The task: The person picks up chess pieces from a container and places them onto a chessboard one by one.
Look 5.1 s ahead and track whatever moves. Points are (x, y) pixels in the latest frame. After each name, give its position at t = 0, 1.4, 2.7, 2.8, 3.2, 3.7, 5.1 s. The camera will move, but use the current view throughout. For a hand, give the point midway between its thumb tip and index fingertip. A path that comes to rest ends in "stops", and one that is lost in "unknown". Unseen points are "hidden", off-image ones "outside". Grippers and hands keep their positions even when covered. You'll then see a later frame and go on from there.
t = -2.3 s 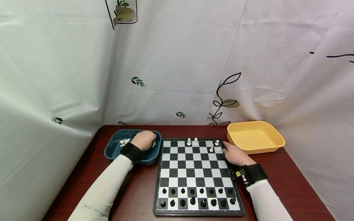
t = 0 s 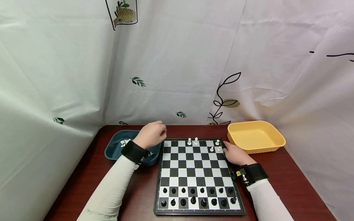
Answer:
white chess pawn: hidden (198, 144) (205, 149) stops
left hand: (164, 135) (201, 146) (208, 150) (208, 149) (208, 149) (205, 146) (158, 135)

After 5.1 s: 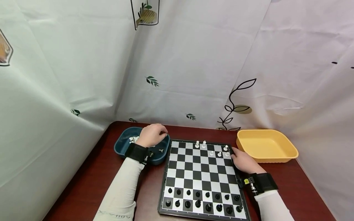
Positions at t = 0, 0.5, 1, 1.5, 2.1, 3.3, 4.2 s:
white chess pawn: (161, 150) (161, 150) (161, 150) (164, 147) (164, 146) (166, 136) (174, 135)
left hand: (168, 134) (165, 134) (165, 143) (163, 150) (161, 149) (164, 139) (174, 138)

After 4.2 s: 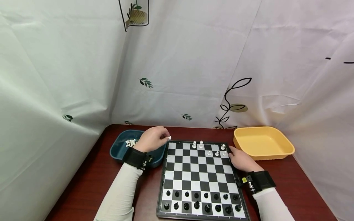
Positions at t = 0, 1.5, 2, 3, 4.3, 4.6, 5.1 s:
white chess pawn: (169, 138) (196, 147) (201, 151) stops
left hand: (170, 139) (197, 148) (202, 151) (204, 154) (196, 144) (186, 137) (165, 131)

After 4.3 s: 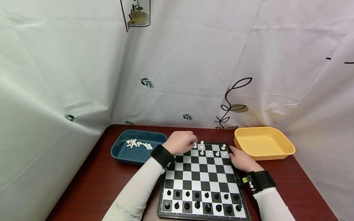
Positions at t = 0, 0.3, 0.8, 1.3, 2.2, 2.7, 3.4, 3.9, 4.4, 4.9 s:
left hand: (197, 144) (187, 136) (166, 131) (152, 134) (139, 138) (137, 141) (135, 142) (135, 141) (135, 137) (140, 132)

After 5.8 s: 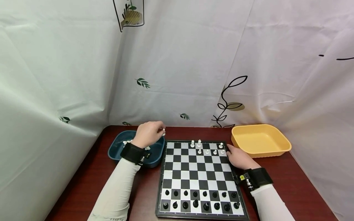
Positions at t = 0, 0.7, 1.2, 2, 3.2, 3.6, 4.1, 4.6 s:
white chess bishop: (164, 132) (187, 135) (196, 139) (205, 143) stops
left hand: (165, 131) (189, 135) (199, 137) (208, 142) (209, 144) (208, 142) (199, 134) (176, 128)

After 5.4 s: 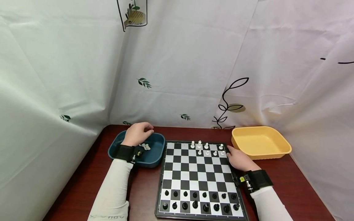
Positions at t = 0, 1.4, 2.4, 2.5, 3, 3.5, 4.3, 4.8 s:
left hand: (153, 131) (146, 147) (144, 147) (144, 147) (144, 147) (142, 149) (145, 146) (144, 143)

